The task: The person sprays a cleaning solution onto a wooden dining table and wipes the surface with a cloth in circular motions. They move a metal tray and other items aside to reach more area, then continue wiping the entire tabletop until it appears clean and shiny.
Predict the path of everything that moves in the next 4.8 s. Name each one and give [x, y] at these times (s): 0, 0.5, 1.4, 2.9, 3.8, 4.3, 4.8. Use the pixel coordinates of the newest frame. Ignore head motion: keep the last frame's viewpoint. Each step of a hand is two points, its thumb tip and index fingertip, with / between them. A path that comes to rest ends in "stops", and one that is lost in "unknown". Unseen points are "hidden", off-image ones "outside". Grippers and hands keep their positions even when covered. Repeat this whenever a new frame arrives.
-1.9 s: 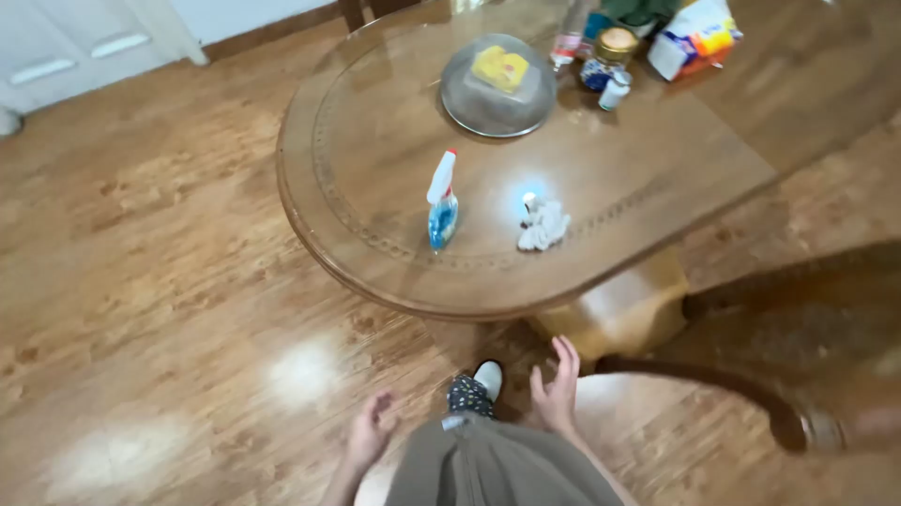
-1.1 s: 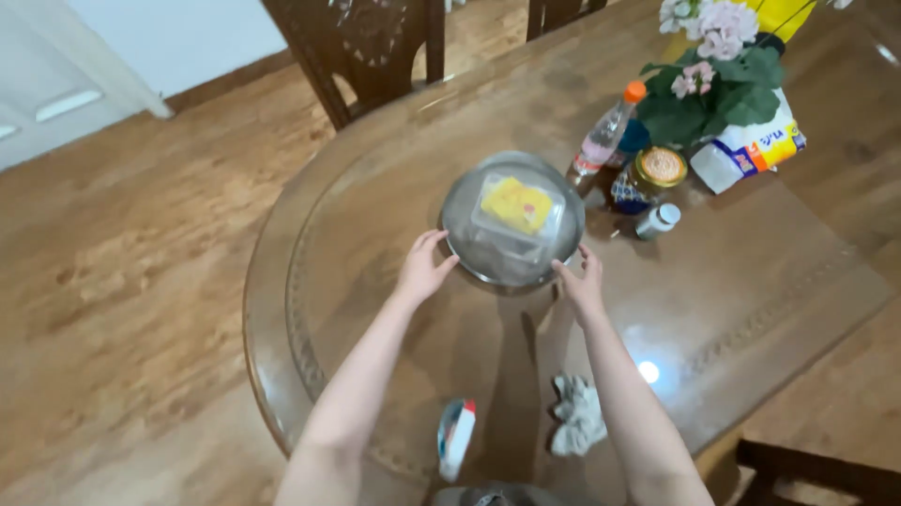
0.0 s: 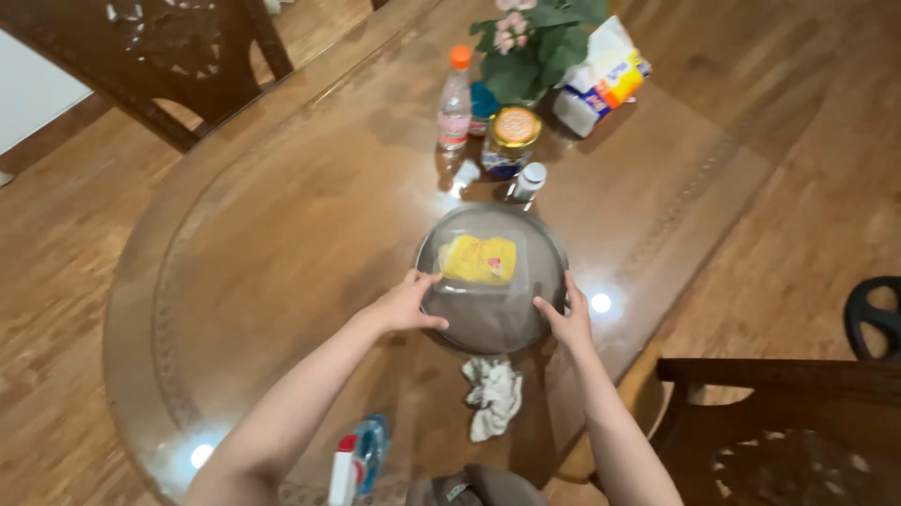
round metal tray with plastic food box: [491, 278] [604, 247] [613, 223] stops
blue spray bottle with white trigger head: [363, 453] [363, 453] [363, 453] [317, 383] outside outside outside
left hand: [443, 325]/[438, 271] [569, 311]/[556, 244] [563, 272]/[559, 221] [210, 470]/[203, 451] [223, 483]/[215, 464] outside outside
right hand: [535, 300]/[568, 270] [639, 278]/[674, 261] [591, 261]/[623, 233] [290, 331]/[291, 317] [328, 502]/[319, 479] [476, 460]/[479, 439] outside

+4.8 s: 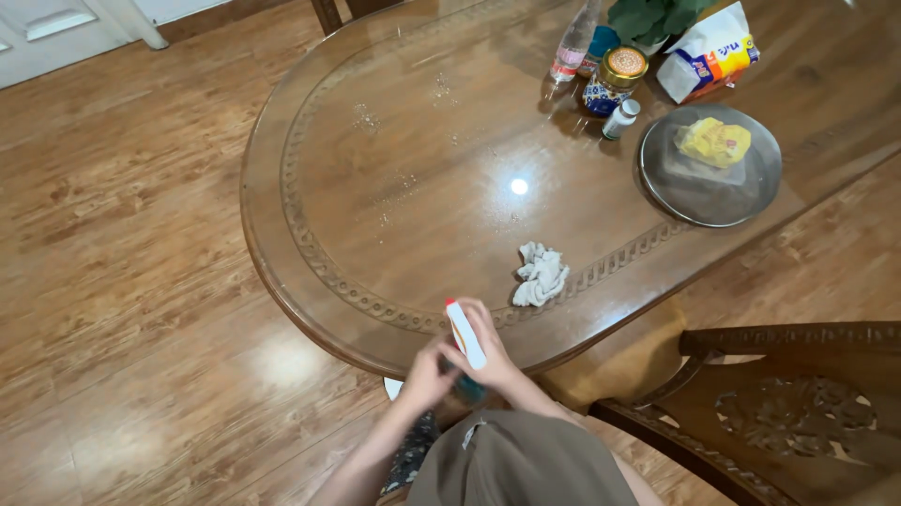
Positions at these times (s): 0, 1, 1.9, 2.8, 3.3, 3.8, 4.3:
blue spray bottle with white trigger head: [467, 365] [244, 148] [244, 133] stops
crumpled white cloth: [539, 274] [370, 208] [388, 281] [538, 286] [457, 335] [397, 282] [525, 277]
left hand: [464, 369]/[462, 337] [244, 150]/[233, 127] [294, 236]/[264, 207] [319, 243]/[301, 213] [369, 256]/[366, 222] [334, 263]/[327, 227] [301, 246]/[287, 215]
right hand: [442, 349]/[447, 314] [373, 217]/[365, 202] [384, 281]/[376, 278] [540, 290]/[551, 264] [456, 334]/[445, 333] [393, 291]/[398, 272] [525, 273]/[528, 267]

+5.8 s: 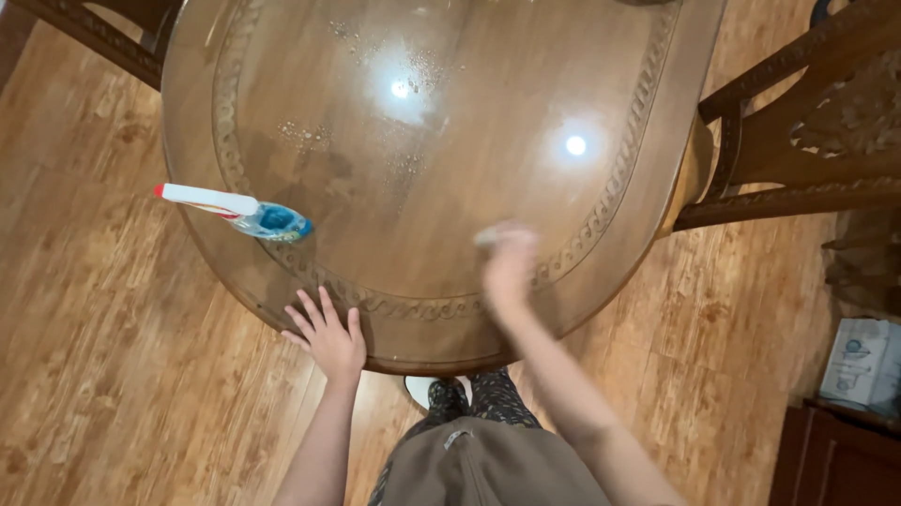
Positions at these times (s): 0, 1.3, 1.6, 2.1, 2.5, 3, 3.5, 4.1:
crumpled white cloth: [494, 239] [473, 216] [309, 274] [477, 227] [343, 364] [427, 247] [428, 242] [603, 214]
left hand: [356, 308]/[321, 286] [264, 357]/[250, 335] [248, 399]/[238, 376] [253, 402]/[246, 381] [273, 378]/[269, 354] [319, 355]/[310, 329] [311, 351]/[300, 327] [405, 315]/[378, 280]
right hand: [506, 239]/[501, 233] [480, 206]/[470, 215] [320, 271]/[310, 280] [484, 225]/[469, 206] [353, 388]/[326, 374] [442, 243]/[423, 251] [440, 257]/[427, 228] [607, 220]/[611, 193]

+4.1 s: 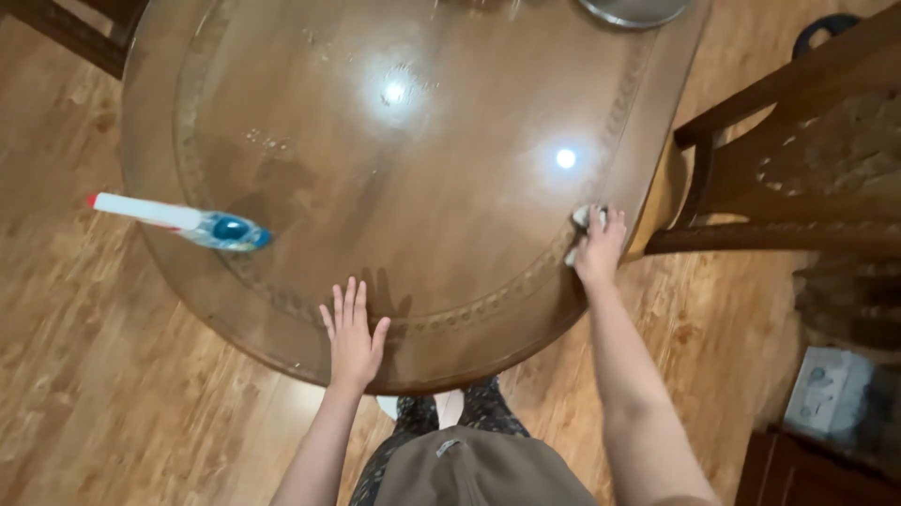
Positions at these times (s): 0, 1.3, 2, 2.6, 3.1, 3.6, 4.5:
crumpled white cloth: [584, 228] [565, 265] [519, 242] [564, 197] [585, 71] [660, 46] [517, 59]
left hand: [387, 319]/[361, 283] [422, 288]/[386, 260] [421, 262]/[387, 230] [489, 208]/[453, 179] [498, 202]/[460, 180] [495, 197]/[458, 174] [438, 239]/[393, 221]
right hand: [588, 233]/[592, 207] [569, 266]/[560, 265] [527, 244]/[516, 240] [574, 210]/[558, 193] [590, 69]/[582, 72] [663, 52]/[664, 26] [520, 56]/[515, 47]

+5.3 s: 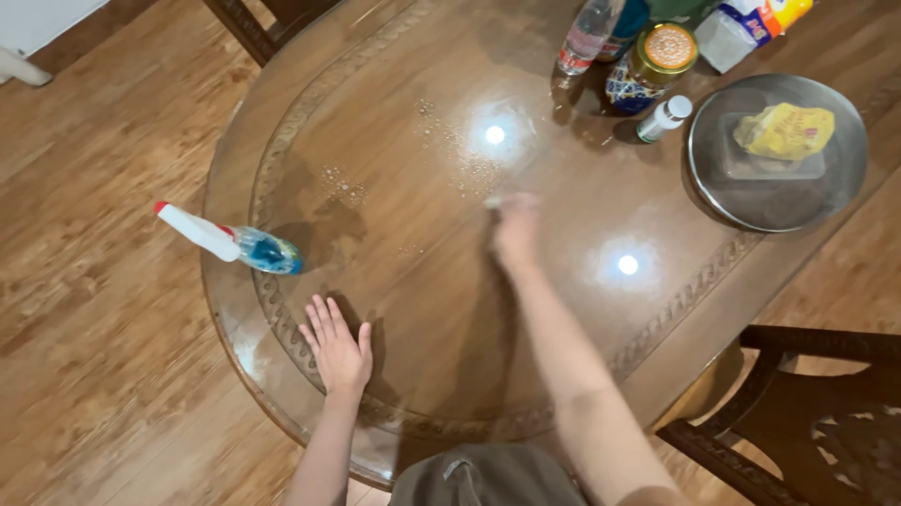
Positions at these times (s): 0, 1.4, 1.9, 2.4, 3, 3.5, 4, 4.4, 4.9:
crumpled white cloth: [500, 205] [513, 239] [339, 410] [359, 317] [476, 299] [519, 406] [487, 401] [633, 278] [614, 381]
left hand: [367, 321]/[326, 297] [293, 356]/[252, 334] [279, 375]/[239, 356] [300, 415]/[262, 396] [347, 436]/[318, 411] [370, 434]/[342, 412] [428, 401]/[400, 377] [479, 375]/[449, 343] [481, 341]/[454, 307]
right hand: [510, 201]/[501, 202] [510, 241]/[518, 220] [354, 431]/[323, 421] [370, 325]/[355, 322] [476, 319]/[466, 290] [526, 408]/[519, 409] [505, 412]/[479, 391] [637, 279]/[644, 260] [617, 387]/[606, 372]

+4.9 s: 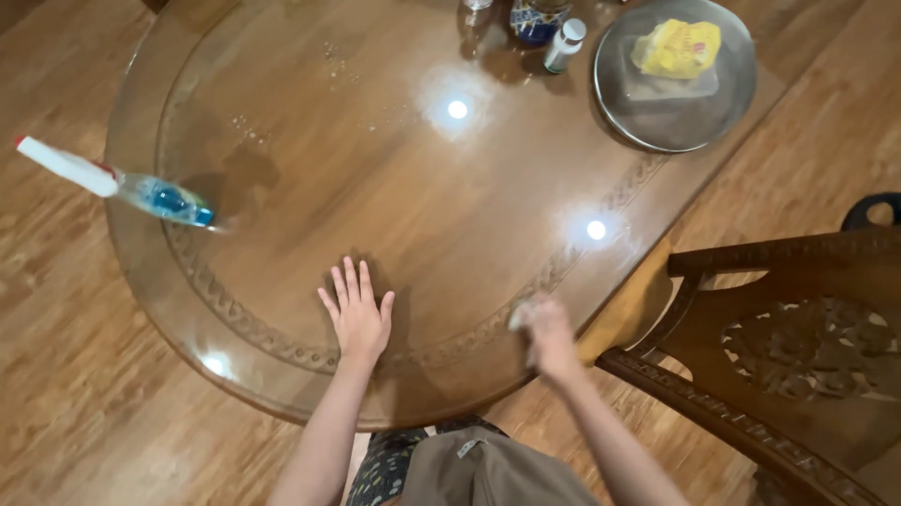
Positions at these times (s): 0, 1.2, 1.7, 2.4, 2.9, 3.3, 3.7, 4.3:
crumpled white cloth: [525, 318] [436, 180] [631, 206] [674, 193] [625, 241] [605, 248] [590, 275] [432, 394]
left hand: [391, 292]/[360, 262] [401, 278]/[367, 241] [465, 231]/[436, 190] [481, 215]/[449, 176] [479, 215]/[448, 176] [473, 214]/[442, 174] [422, 259]/[395, 214] [343, 333]/[319, 290]
right hand: [529, 324]/[517, 310] [445, 196]/[435, 171] [644, 197]/[654, 182] [671, 210]/[687, 171] [634, 251]/[629, 221] [609, 264]/[617, 232] [599, 286]/[601, 253] [446, 430]/[428, 390]

